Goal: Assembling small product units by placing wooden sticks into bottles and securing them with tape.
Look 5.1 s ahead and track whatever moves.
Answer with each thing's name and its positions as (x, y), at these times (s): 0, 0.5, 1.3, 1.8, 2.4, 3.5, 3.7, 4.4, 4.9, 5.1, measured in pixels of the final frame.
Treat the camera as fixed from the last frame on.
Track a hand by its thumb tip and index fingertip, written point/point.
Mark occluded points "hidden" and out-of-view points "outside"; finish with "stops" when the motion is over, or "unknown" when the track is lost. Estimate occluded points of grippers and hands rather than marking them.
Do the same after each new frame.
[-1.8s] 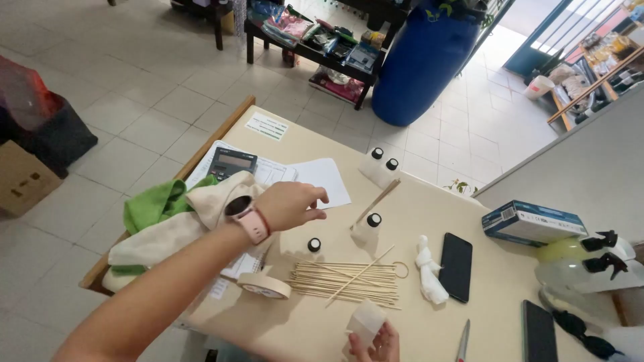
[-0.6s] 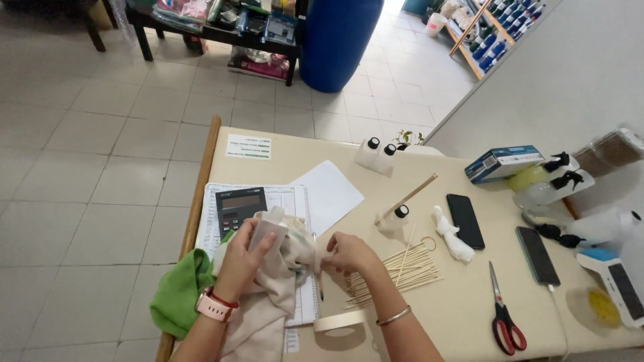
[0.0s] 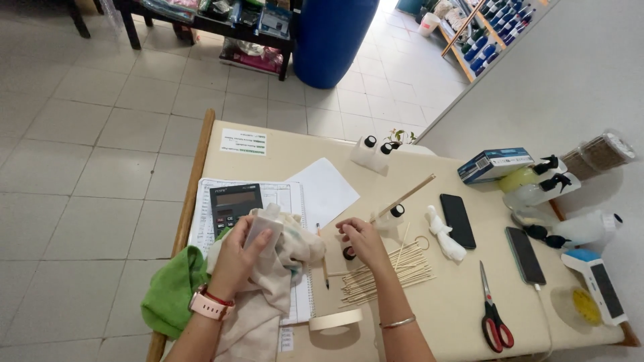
frosted square plastic bottle: (264, 230) (257, 231) (286, 216) (264, 218) (264, 224) (301, 181) (279, 166) (314, 179) (320, 174) (318, 174)
beige cloth: (267, 282) (271, 278) (317, 248) (296, 225) (296, 221) (309, 241) (302, 222) (321, 230) (323, 226) (323, 219)
orange pen: (323, 258) (337, 238) (426, 131) (288, 137) (309, 176) (325, 197) (327, 197) hidden hidden hidden
left hand: (271, 232)/(267, 225) (283, 244)/(266, 220) (296, 234)/(287, 198) (275, 228)/(278, 201) (282, 238)/(266, 195) (311, 174)/(304, 160) (288, 153)/(280, 145) (342, 190)/(320, 162) (336, 182)/(318, 149) (337, 188)/(323, 157)
right hand: (344, 227)/(339, 228) (333, 246)/(335, 242) (381, 158)/(375, 151) (305, 194)/(300, 197) (328, 221)/(327, 211) (325, 232)/(316, 231) (329, 230)/(321, 220) (338, 230)/(322, 213) (340, 218)/(333, 216) (342, 216)/(329, 215)

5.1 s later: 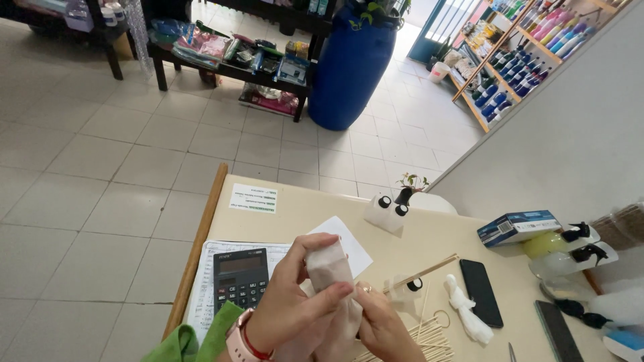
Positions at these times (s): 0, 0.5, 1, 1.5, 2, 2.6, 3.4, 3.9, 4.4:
frosted square plastic bottle: (328, 267) (318, 262) (322, 265) (314, 254) (303, 241) (283, 247) (164, 285) (307, 327) (353, 348)
black bottle cap with white top: (361, 330) (361, 330) (361, 330) (361, 330) (361, 330) (361, 330) (361, 330) (361, 330) (392, 341)
beige cloth: (332, 334) (304, 328) (306, 333) (305, 322) (302, 313) (277, 346) (287, 345) stops
orange pen: hidden hidden hidden hidden (345, 276) (264, 332) (327, 256) (344, 284) (344, 284)
left hand: (350, 287)/(335, 246) (316, 275)/(327, 240) (325, 277)/(331, 242) (326, 259)/(327, 232) (309, 242)/(309, 208) (295, 257)/(291, 219) (119, 286)/(153, 255) (309, 350)/(294, 298) (360, 355)/(348, 325)
right hand: (353, 304)/(338, 299) (322, 311)/(310, 293) (323, 320)/(312, 292) (346, 307)/(331, 295) (350, 283)/(339, 274) (292, 325)/(281, 322) (345, 270)/(346, 269) (417, 341)/(410, 329) (399, 354)/(394, 338)

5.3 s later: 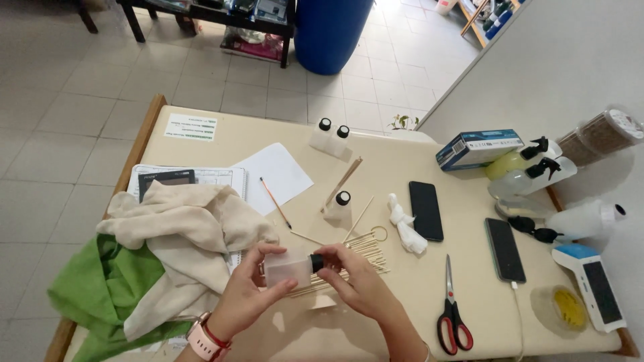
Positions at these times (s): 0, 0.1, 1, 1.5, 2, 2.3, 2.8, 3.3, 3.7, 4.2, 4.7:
frosted square plastic bottle: (288, 268) (300, 283) (264, 246) stops
black bottle cap with white top: (317, 263) (330, 282) (262, 235) stops
roll of masking tape: (322, 302) (322, 302) (405, 282) (429, 269) stops
small bunch of wooden sticks: hidden hidden hidden (354, 222) (378, 232) (360, 251) (374, 285) (367, 300) (362, 298) stops
left hand: (296, 282)/(285, 256) (305, 303)/(299, 268) (278, 250)/(253, 207) (346, 256)/(337, 239) (347, 243)/(341, 249) (360, 269)/(355, 271) (352, 295)/(342, 297) (309, 243)/(313, 240) (316, 246)/(318, 240) stops
right hand: (320, 270)/(316, 255) (329, 258)/(343, 283) (407, 291)/(414, 279) outside (410, 303)/(391, 286) (343, 287)/(342, 265) (365, 291)/(354, 284) (354, 290)/(348, 292) (348, 292)/(341, 294) stops

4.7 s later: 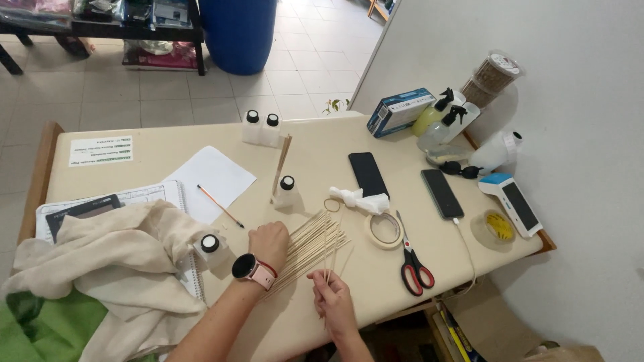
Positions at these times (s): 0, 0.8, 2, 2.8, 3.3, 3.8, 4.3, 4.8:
roll of masking tape: (383, 228) (383, 228) (383, 228) (383, 228) (383, 228) (383, 228) (382, 229) (378, 266)
small bunch of wooden sticks: (331, 269) (342, 254) (364, 252) (384, 281) (366, 274) (291, 300) (324, 300) (318, 291)
left hand: (275, 240)/(279, 238) (325, 273)/(318, 272) (335, 279)/(335, 275) (387, 283)/(385, 289) (352, 283)/(356, 298) (345, 328)/(335, 297) (318, 313)/(326, 291) (331, 307)/(325, 280)
right hand: (316, 273)/(310, 278) (330, 269)/(316, 265) (345, 270)/(328, 270) (332, 338)/(327, 336) unknown

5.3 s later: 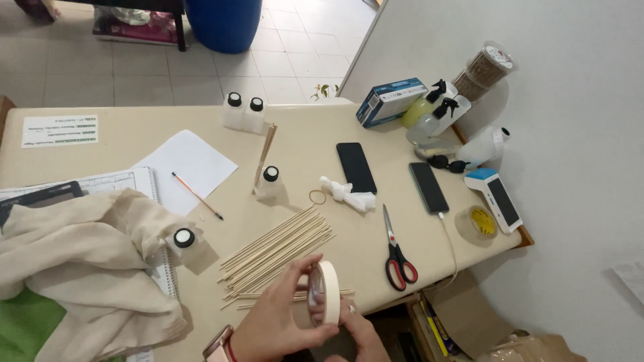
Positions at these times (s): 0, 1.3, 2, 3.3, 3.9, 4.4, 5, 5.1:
roll of masking tape: (324, 293) (325, 306) (320, 271) (329, 257) (322, 258) (321, 271) (325, 279) (325, 276)
left hand: (335, 327)/(325, 258) (294, 303)/(294, 298) (321, 301)/(315, 274) (319, 276)/(317, 265) (312, 278)/(307, 269) (297, 271)/(297, 276) (326, 262)/(319, 259) (328, 248)/(322, 248)
right hand: (323, 357)/(316, 313) (305, 303)/(317, 319) (316, 293)/(324, 276) (312, 292)/(320, 262) (307, 295)/(313, 267) (307, 302)/(311, 269) (314, 289)/(314, 279) (322, 292)/(313, 285)

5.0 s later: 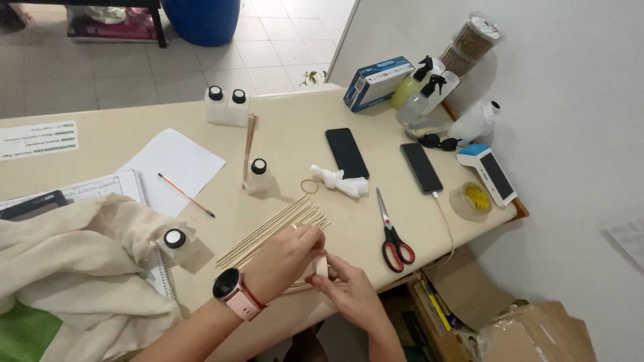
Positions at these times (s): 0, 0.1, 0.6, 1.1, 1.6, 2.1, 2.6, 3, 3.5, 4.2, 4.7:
roll of masking tape: (321, 267) (320, 265) (349, 247) (350, 240) (354, 238) (352, 243) (355, 267) (355, 267) (342, 281) (376, 232) (376, 232)
scissors with red and black handles: (390, 234) (390, 234) (390, 234) (408, 254) (394, 276) (388, 267) (405, 233) (398, 230) stops
small bunch of wooden sticks: (294, 289) (294, 289) (294, 289) (294, 289) (294, 289) (294, 289) (294, 289) (294, 289) (294, 289) (310, 275) (287, 305)
piece of masking tape: hidden hidden hidden hidden hidden hidden (347, 211) (325, 233) (297, 255) (336, 280) (321, 290)
left hand: (321, 251)/(314, 249) (322, 238)/(316, 238) (349, 211)/(361, 216) (357, 214)/(359, 217) (356, 209)/(355, 222) (356, 210)/(356, 224) (348, 198)/(346, 202) (322, 223)/(319, 227) (293, 250)/(294, 251) (317, 266)/(315, 233) (307, 312)/(309, 303)
right hand: (312, 279)/(312, 269) (320, 281)/(310, 275) (357, 248)/(364, 235) (400, 271)/(412, 265) (392, 312)/(400, 273) (396, 290)/(397, 265) (399, 256)/(417, 240) (356, 271)/(362, 242) (340, 260)/(339, 254) (344, 278)/(344, 279) (331, 304)/(327, 291)

